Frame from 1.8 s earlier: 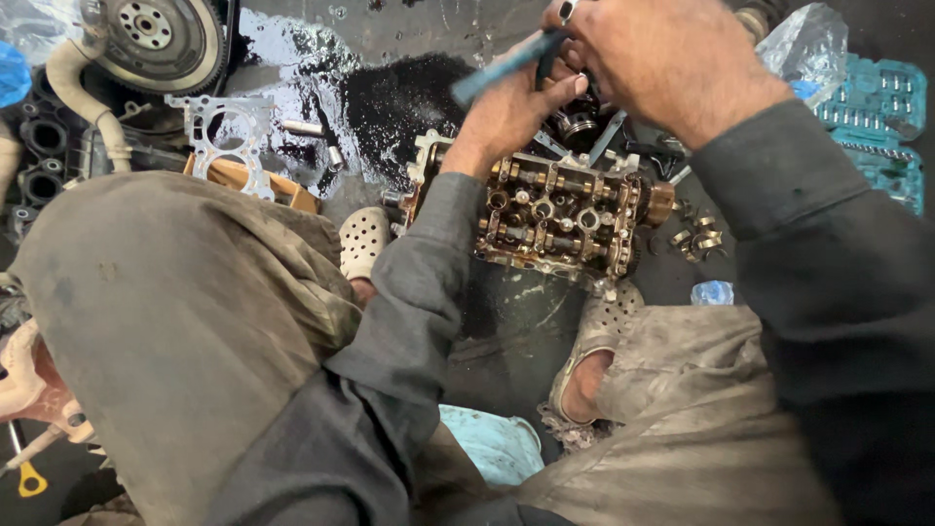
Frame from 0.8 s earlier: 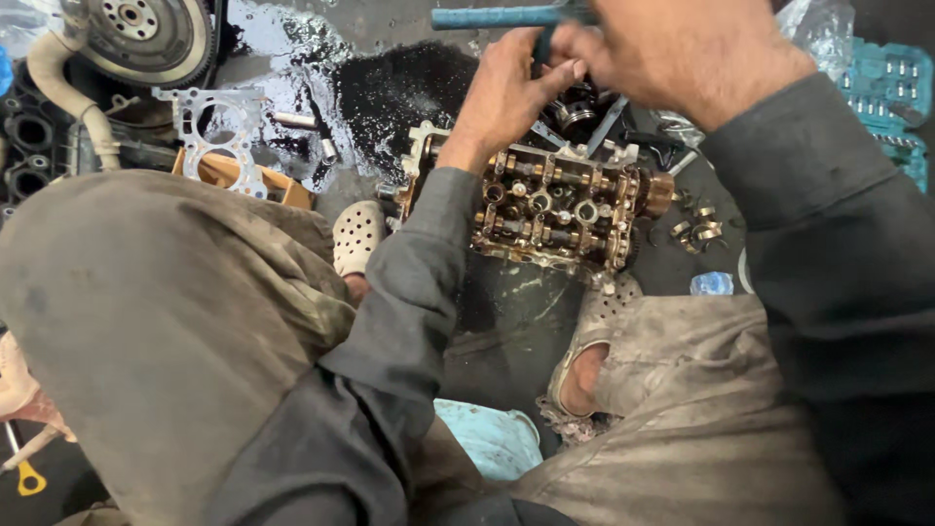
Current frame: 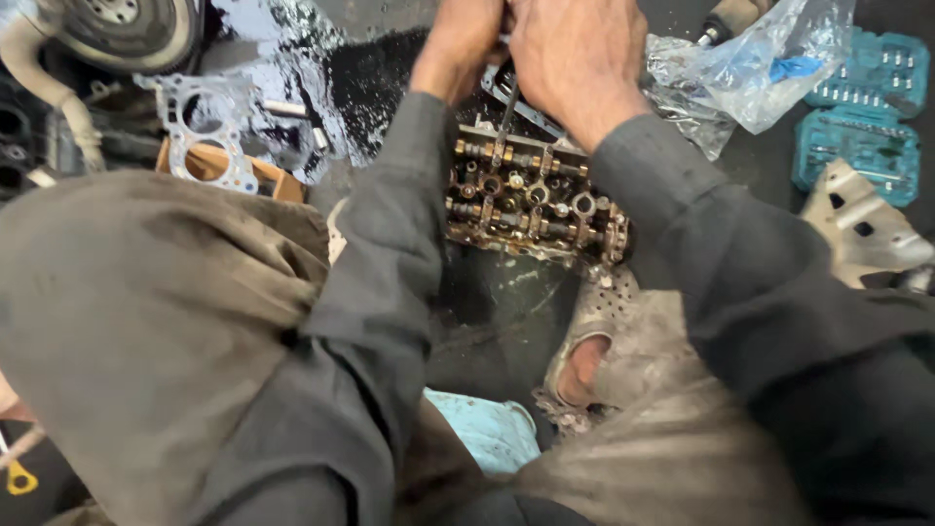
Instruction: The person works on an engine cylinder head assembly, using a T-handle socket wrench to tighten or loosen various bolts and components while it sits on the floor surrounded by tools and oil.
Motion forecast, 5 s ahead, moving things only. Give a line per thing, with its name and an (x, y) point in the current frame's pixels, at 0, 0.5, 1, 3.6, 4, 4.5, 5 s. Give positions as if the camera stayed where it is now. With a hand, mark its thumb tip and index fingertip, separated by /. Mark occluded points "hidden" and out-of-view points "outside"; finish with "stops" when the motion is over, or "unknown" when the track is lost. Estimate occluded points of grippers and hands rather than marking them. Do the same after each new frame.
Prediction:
blue T-handle socket wrench: (510, 105) (512, 33) (507, 35) (519, 44) (501, 35) (515, 69) (519, 51)
left hand: outside/(518, 12) (522, 74)/(536, 63) (517, 84)/(527, 70) (549, 91)/(529, 86) (555, 93)/(529, 91) (558, 97)/(542, 76) (558, 90)/(534, 76)
right hand: outside/(536, 12) (518, 54)/(544, 41) (517, 53)/(533, 35) unknown

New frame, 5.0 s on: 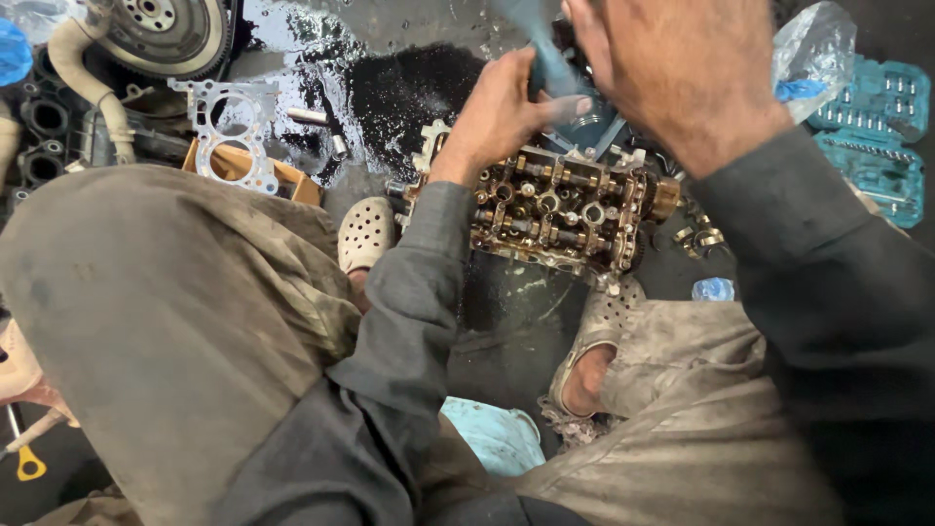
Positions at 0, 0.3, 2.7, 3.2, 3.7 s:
blue T-handle socket wrench: (551, 66) (566, 81) (478, 24) (479, 25) (483, 34)
left hand: (586, 106)/(562, 90) (573, 109)/(563, 76) (492, 59)/(486, 66) (504, 45)/(498, 38) (506, 54)/(500, 43)
right hand: (591, 5)/(620, 3) (571, 75)/(523, 25) (509, 32)/(512, 16) unknown

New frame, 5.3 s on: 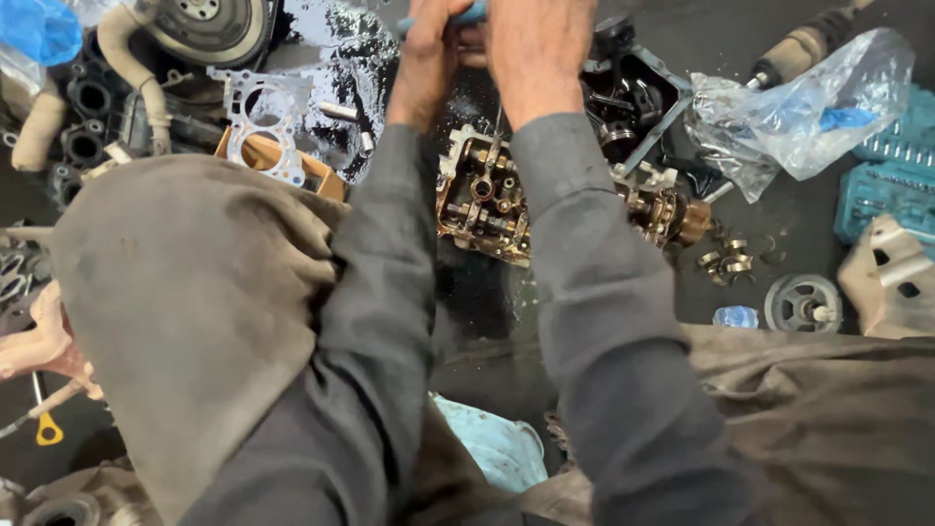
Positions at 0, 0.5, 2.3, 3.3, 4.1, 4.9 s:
blue T-handle socket wrench: (475, 15) (549, 23) (518, 40) (533, 43) (548, 80) (533, 89)
left hand: outside (537, 127)/(538, 130) (558, 60)/(547, 69) (575, 77)/(553, 62) outside/(536, 17) (548, 31)/(555, 32)
right hand: (507, 14)/(516, 12) outside (547, 59)/(489, 8) unknown

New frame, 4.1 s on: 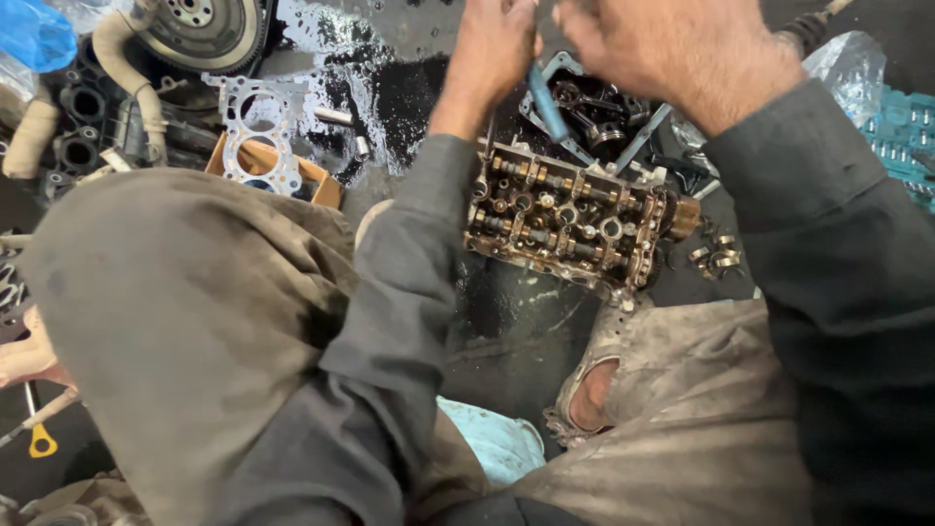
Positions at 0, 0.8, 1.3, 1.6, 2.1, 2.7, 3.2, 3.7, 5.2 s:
blue T-handle socket wrench: (536, 80) (521, 89) (499, 114) (501, 119) (501, 97) (491, 85) (510, 56) (511, 52) (488, 58)
left hand: outside/(523, 19) (535, 33)/(542, 34) (500, 22)/(512, 14) (498, 24)/(506, 9) (479, 67)/(477, 70) (509, 106)/(507, 101) (531, 74)/(514, 62) (532, 81)/(518, 63) (532, 87)/(521, 68)

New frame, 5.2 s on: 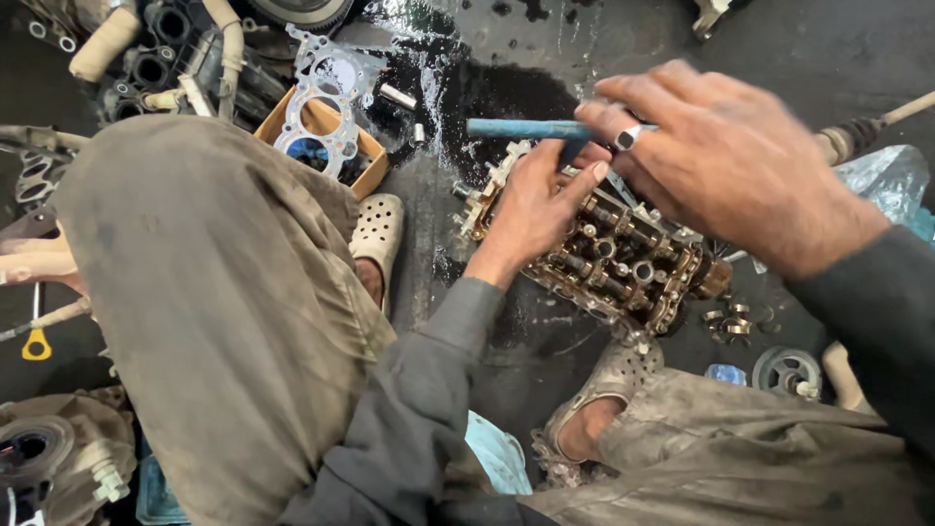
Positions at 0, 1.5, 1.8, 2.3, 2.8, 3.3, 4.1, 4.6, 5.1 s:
blue T-handle socket wrench: (570, 134) (595, 41) (624, 44) (589, 187) (573, 192) (579, 142) (580, 174) (588, 148) (597, 161)
left hand: (600, 165)/(592, 138) (659, 154)/(553, 102) (647, 167)/(573, 89) (545, 204)/(540, 192) (541, 200)/(533, 196) (542, 207)/(535, 195) (543, 211)/(540, 200) (542, 214)/(542, 197) (609, 182)/(586, 178)
right hand: (612, 130)/(612, 82) (556, 155)/(574, 142) (557, 145)/(580, 136) (587, 148)/(568, 122) (577, 169)/(558, 143) (613, 189)/(586, 161) (631, 197)/(590, 163) (625, 189)/(592, 159) (626, 156)/(608, 114)

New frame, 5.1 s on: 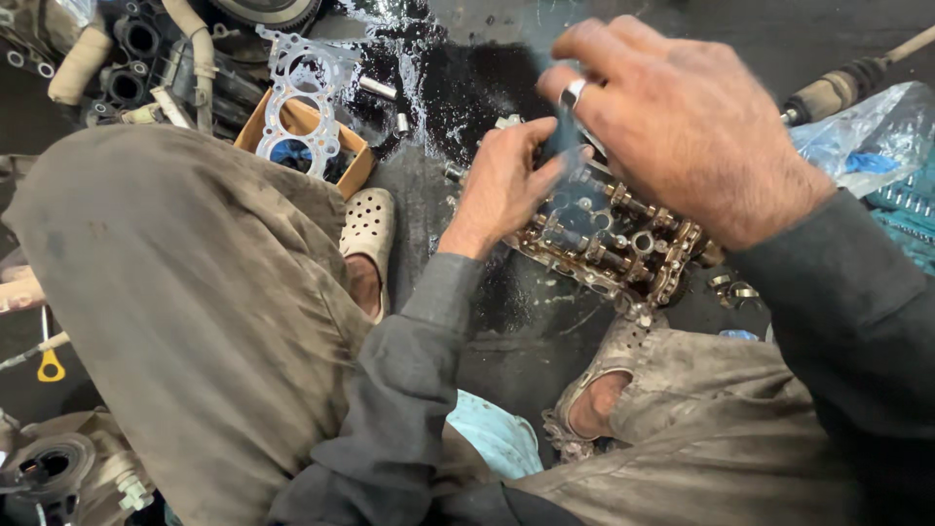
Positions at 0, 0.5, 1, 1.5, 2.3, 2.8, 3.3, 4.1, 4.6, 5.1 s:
blue T-handle socket wrench: (565, 131) (536, 145) (545, 140) (539, 122) (536, 164) (518, 117) (538, 136) (600, 157) stops
left hand: (585, 152)/(563, 151) (559, 152)/(551, 162) (577, 156)/(567, 150) (554, 159)/(554, 141) (547, 155)/(506, 105) (500, 91)/(530, 94) (511, 81)/(556, 95) (613, 198)/(594, 194) (606, 199)/(589, 183) (605, 198)/(591, 174)
right hand: (585, 121)/(562, 80) (570, 161)/(540, 120) (563, 121)/(570, 94) (579, 167)/(524, 123) (549, 180)/(540, 111) (503, 132)/(552, 117) (558, 121)/(553, 161) (625, 178)/(621, 137) (627, 179)/(620, 138) (638, 170)/(621, 132)

